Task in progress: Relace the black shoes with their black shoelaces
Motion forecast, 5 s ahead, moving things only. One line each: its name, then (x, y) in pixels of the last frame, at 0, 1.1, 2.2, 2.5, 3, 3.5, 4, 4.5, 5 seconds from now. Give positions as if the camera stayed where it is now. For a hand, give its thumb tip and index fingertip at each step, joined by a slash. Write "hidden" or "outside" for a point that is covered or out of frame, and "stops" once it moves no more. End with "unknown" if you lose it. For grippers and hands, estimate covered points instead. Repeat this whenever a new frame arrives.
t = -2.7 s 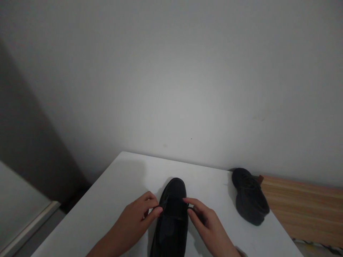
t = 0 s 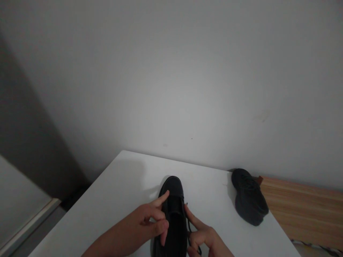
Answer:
black shoelace: (181, 214) (177, 196) (172, 199) stops
left hand: (172, 225)/(167, 247) (176, 188)/(179, 211) (146, 188)/(144, 190) (151, 198)/(151, 202) (160, 199)/(159, 203) (159, 201)/(159, 205) (163, 201)/(162, 206) (161, 204)/(163, 208) (159, 205)/(167, 204)

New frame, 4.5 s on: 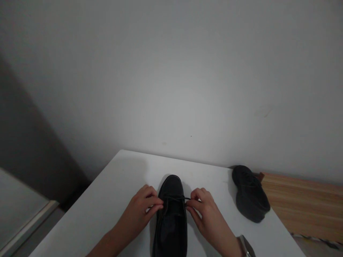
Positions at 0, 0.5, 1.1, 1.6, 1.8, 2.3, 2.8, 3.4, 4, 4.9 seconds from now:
black shoelace: (175, 200) (175, 199) (176, 199) (176, 199) (176, 199) (176, 202) (175, 203) (177, 206) (179, 210) (181, 203)
left hand: (161, 204)/(164, 207) (159, 205)/(168, 203) (165, 208)/(171, 210) (171, 210)/(177, 216) (172, 213)/(179, 222) (161, 202)/(163, 209) (166, 213)/(163, 225) (175, 229)/(166, 245) (170, 217)/(168, 230) (184, 204)/(185, 219)
right hand: (189, 206)/(185, 210) (190, 209)/(182, 200) (188, 218)/(177, 205) (186, 209)/(176, 206) (182, 211)/(174, 215) (198, 204)/(196, 205) (188, 211)/(195, 227) (182, 236)/outside (189, 227)/(190, 241) (179, 202)/(174, 196)

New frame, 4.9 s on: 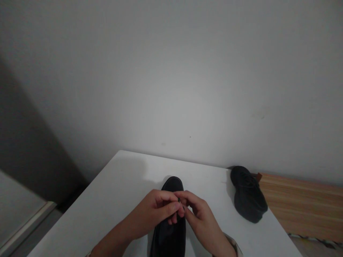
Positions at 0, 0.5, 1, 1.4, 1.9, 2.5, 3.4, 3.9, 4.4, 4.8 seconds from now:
black shoelace: (180, 203) (174, 202) (173, 203) (174, 205) (174, 205) (175, 205) (176, 203) (178, 210) (179, 214) (175, 211)
left hand: (183, 205)/(184, 219) (156, 189)/(158, 184) (145, 189)/(150, 186) (157, 208)/(160, 211) (159, 207)/(162, 214) (161, 209)/(167, 213) (171, 214)/(175, 223) (179, 217)/(177, 220) (177, 228)/(179, 230) (179, 219)/(178, 238)
right hand: (178, 202)/(173, 197) (203, 192)/(198, 192) (200, 211)/(198, 215) (191, 215)/(190, 222) (191, 215)/(186, 220) (189, 219)/(180, 209) (183, 216)/(177, 221) (187, 217)/(182, 221) (188, 216)/(183, 220) (179, 230)/(173, 231)

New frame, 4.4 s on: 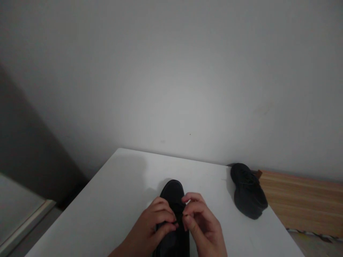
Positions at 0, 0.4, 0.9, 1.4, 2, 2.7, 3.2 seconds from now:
left hand: (177, 226)/(179, 228) (179, 217)/(178, 235) (179, 220)/(180, 234) (177, 221)/(180, 229) (179, 224)/(184, 233) (167, 219)/(178, 227) (168, 224)/(169, 228)
right hand: (188, 215)/(183, 218) (179, 229)/(173, 230) (183, 214)/(177, 203) (187, 224)/(184, 228) (189, 223)/(182, 222) (186, 217)/(182, 220) (193, 225)/(189, 228)

